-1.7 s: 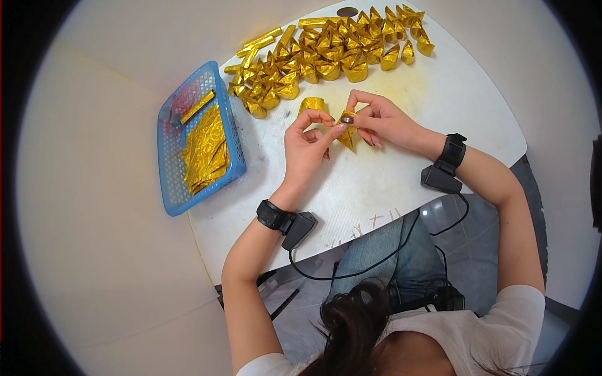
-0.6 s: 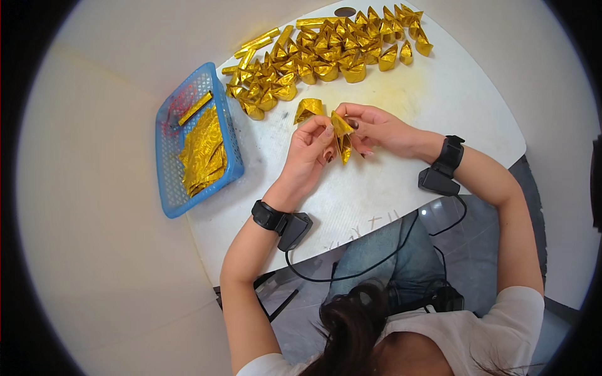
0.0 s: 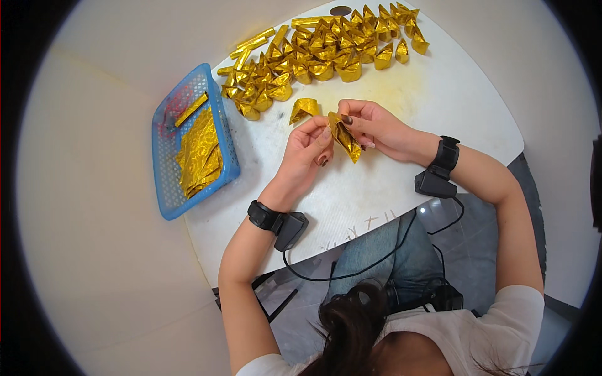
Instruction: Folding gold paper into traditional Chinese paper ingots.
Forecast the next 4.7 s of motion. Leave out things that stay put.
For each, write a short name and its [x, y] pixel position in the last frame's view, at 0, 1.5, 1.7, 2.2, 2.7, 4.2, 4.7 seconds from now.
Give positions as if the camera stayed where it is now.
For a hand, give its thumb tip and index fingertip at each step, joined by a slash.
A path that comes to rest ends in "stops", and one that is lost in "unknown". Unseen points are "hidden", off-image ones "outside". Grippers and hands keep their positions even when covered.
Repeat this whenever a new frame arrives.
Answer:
gold paper ingot: [344, 136] [341, 121] [344, 120] [344, 119] [340, 119] [340, 119] [336, 113]
left hand: [330, 130]/[333, 131] [322, 119]/[331, 115] [325, 120]/[333, 111] [328, 122]/[334, 107] [321, 121]/[329, 108] [322, 122]/[328, 108] [318, 120]/[320, 103]
right hand: [343, 118]/[346, 128] [340, 116]/[340, 117] [342, 112]/[341, 116] [345, 109]/[340, 115] [346, 120]/[338, 115] [349, 120]/[339, 113] [356, 97]/[341, 97]

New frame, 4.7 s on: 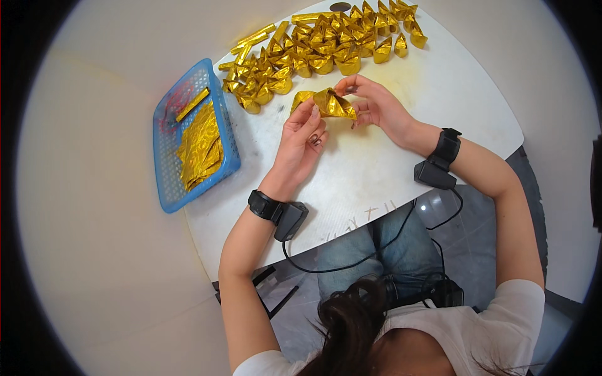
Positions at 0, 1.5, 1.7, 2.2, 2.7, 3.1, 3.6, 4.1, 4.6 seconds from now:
gold paper ingot: [334, 105] [301, 80] stops
gold paper ingot: [302, 99] [302, 99] [302, 99] [303, 99] [318, 87] [312, 104] [337, 90] [317, 79] [317, 79]
left hand: [316, 113]/[319, 96] [321, 111]/[336, 119] [335, 120]/[343, 136] [341, 126]/[349, 142] [308, 108]/[288, 88] [318, 112]/[317, 98] [291, 100]/[299, 91] [296, 103]/[303, 92] [196, 133]/[197, 132]
right hand: [354, 90]/[340, 90] [349, 97]/[344, 84] [350, 118]/[337, 109] [340, 124]/[324, 109] [360, 96]/[343, 87] [346, 115]/[335, 109] [348, 108]/[349, 86] [351, 114]/[336, 91] [349, 107]/[336, 102]

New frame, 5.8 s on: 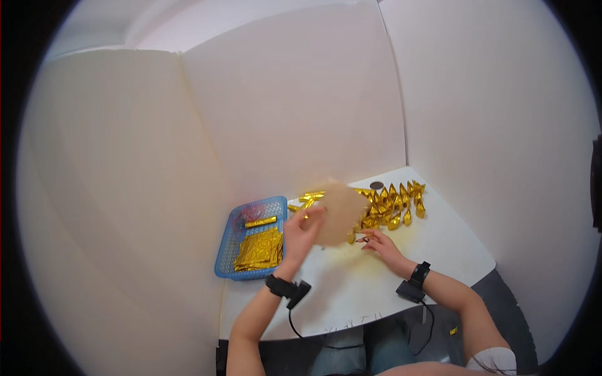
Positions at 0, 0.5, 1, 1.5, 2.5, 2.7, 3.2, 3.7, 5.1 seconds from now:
gold paper sheet with tan back: [339, 212] [347, 239] [358, 241] [356, 240] [363, 244] [365, 238] [346, 234] [349, 240] [352, 242]
left hand: [321, 219]/[320, 212] [333, 243]/[318, 230] [343, 243]/[341, 240] [336, 240]/[338, 241] [350, 250]/[349, 243] [348, 248]/[346, 241] [329, 237]/[328, 235] [331, 238]/[331, 234] [343, 245]/[345, 243]
right hand: [368, 243]/[361, 235] [374, 236]/[364, 238] [368, 244]/[367, 241] [376, 235]/[370, 237] [380, 234]/[386, 214] [385, 230]/[394, 209] [386, 233]/[376, 227] [380, 246]/[367, 236] [377, 237]/[377, 221]

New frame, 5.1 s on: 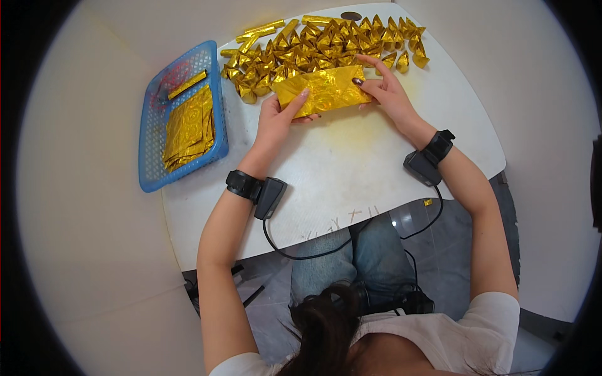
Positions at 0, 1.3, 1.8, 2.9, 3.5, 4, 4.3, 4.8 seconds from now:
gold paper sheet with tan back: [322, 90] [328, 104] [322, 98] [327, 108] [333, 109] [331, 111] [328, 94] [333, 96]
left hand: [309, 96]/[310, 92] [313, 104]/[324, 87] [303, 97]/[290, 74] [318, 110]/[314, 87] [324, 118]/[321, 90] [320, 121]/[325, 112] [311, 111]/[317, 102] [319, 110]/[322, 95]
right hand: [361, 83]/[359, 60] [345, 110]/[335, 105] [345, 132]/[327, 113] [348, 113]/[342, 107] [347, 106]/[338, 86] [353, 114]/[342, 110] [357, 102]/[339, 98] [355, 98]/[340, 87]

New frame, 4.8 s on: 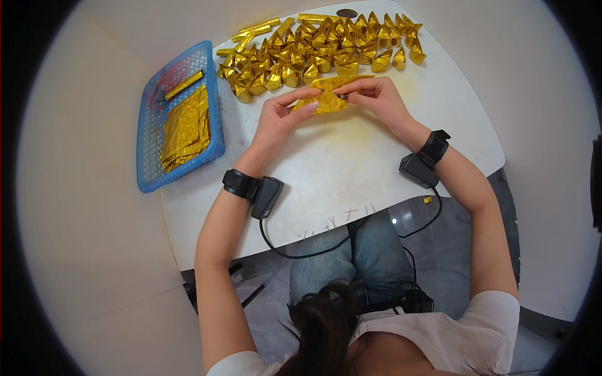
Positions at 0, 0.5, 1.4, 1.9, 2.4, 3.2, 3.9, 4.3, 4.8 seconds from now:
left hand: [314, 109]/[318, 94] [318, 113]/[317, 85] [312, 107]/[311, 83] [313, 107]/[320, 95] [309, 106]/[316, 95] [303, 98]/[311, 87] [301, 97]/[311, 91] [311, 107]/[314, 93] [305, 99]/[313, 90]
right hand: [351, 97]/[336, 86] [343, 103]/[339, 91] [348, 106]/[332, 97] [349, 103]/[336, 101] [348, 106]/[337, 106] [343, 107]/[325, 102] [345, 105]/[334, 74] [342, 109]/[330, 92] [348, 107]/[332, 96]

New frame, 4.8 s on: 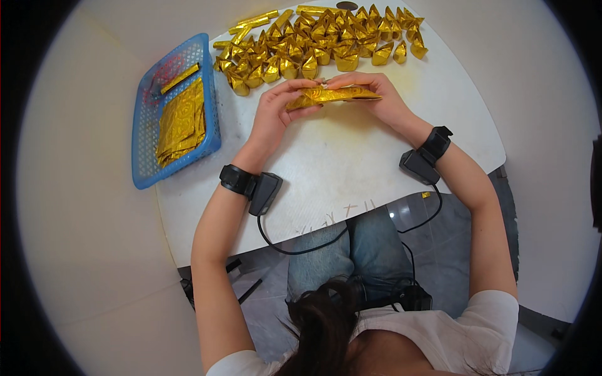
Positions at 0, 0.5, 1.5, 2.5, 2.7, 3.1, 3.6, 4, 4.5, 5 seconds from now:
gold paper sheet with tan back: [330, 96] [333, 97] [335, 98] [329, 95] [328, 97] [320, 99] [317, 100] [331, 119] [332, 116] [335, 116]
left hand: [303, 92]/[312, 82] [309, 92]/[316, 88] [308, 90]/[298, 67] [322, 106]/[317, 77] [326, 111]/[321, 82] [315, 98]/[283, 63] [318, 97]/[297, 66] [331, 116]/[311, 72] [331, 113]/[326, 83] [330, 107]/[334, 92]
right hand: [348, 100]/[331, 88] [347, 101]/[330, 88] [357, 97]/[337, 88] [345, 93]/[340, 76] [343, 96]/[336, 79] [341, 109]/[319, 85] [334, 113]/[318, 106] [335, 108]/[333, 108] [339, 99]/[330, 84] [344, 95]/[330, 79]

